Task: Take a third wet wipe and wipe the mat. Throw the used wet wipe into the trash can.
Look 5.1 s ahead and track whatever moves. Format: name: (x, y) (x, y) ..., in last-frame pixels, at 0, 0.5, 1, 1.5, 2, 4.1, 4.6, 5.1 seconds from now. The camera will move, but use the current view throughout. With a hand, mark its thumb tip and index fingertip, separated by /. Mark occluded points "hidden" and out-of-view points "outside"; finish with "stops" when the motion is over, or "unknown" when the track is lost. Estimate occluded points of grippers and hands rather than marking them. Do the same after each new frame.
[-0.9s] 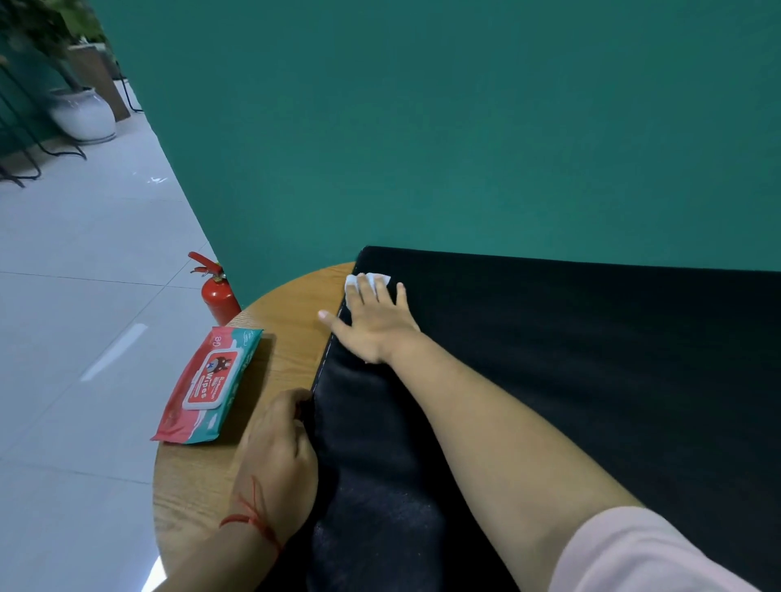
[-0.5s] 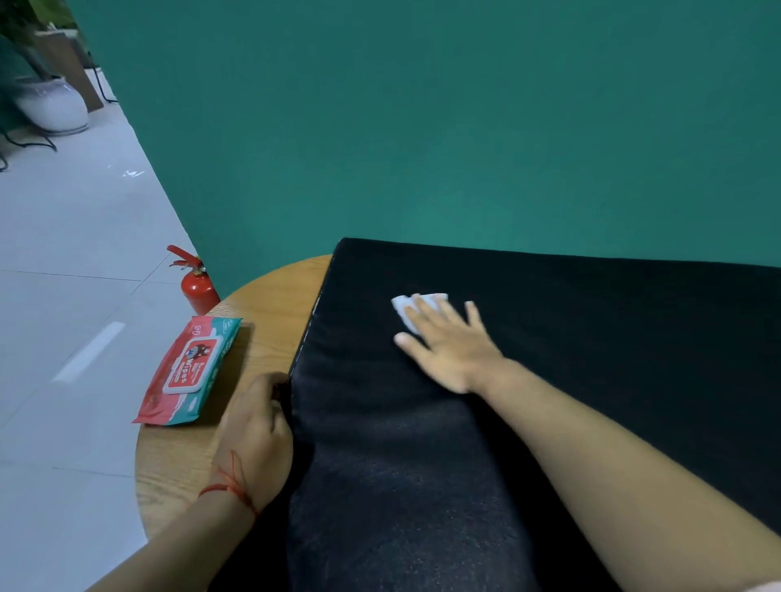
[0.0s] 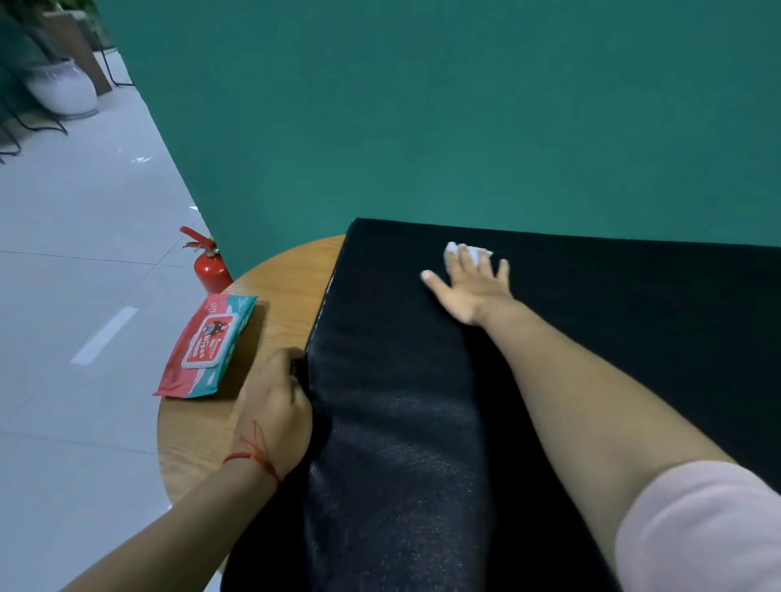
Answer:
white wet wipe: (467, 255) (343, 306) (411, 428) (666, 435) (489, 534) hidden outside hidden
left hand: (290, 382)/(309, 359) (288, 382)/(306, 359) (288, 387)/(308, 365) (317, 422)/(340, 381) (422, 576)/(462, 537) unknown
right hand: (428, 270)/(453, 246) (313, 347)/(321, 302) (407, 510)/(400, 429) (633, 484)/(651, 420) outside/(492, 591) outside outside outside

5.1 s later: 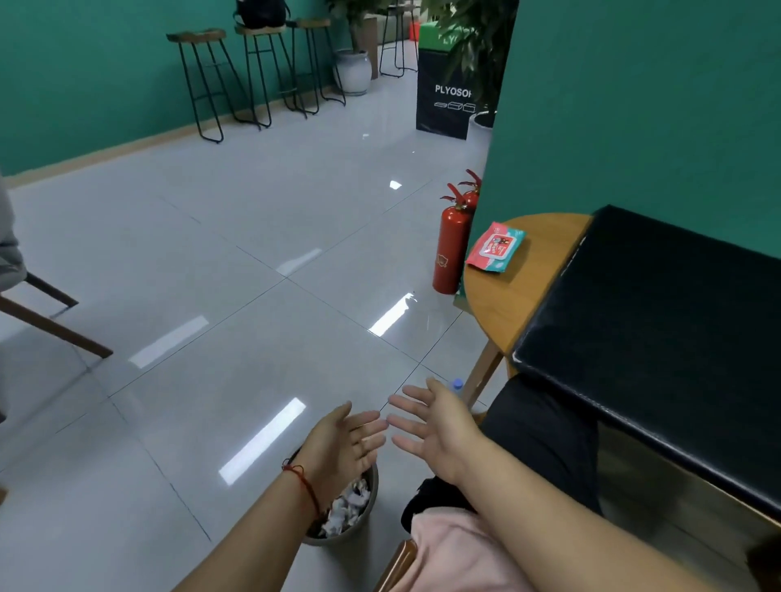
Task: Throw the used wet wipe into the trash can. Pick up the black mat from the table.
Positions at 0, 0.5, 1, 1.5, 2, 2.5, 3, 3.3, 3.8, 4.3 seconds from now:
left hand: (353, 407)/(380, 422) (539, 344)/(569, 368) (658, 346)/(685, 373) (597, 368)/(596, 347) (750, 497)/(762, 462) outside outside outside outside unknown
right hand: (427, 382)/(402, 392) (664, 366)/(610, 350) outside outside outside outside outside outside unknown

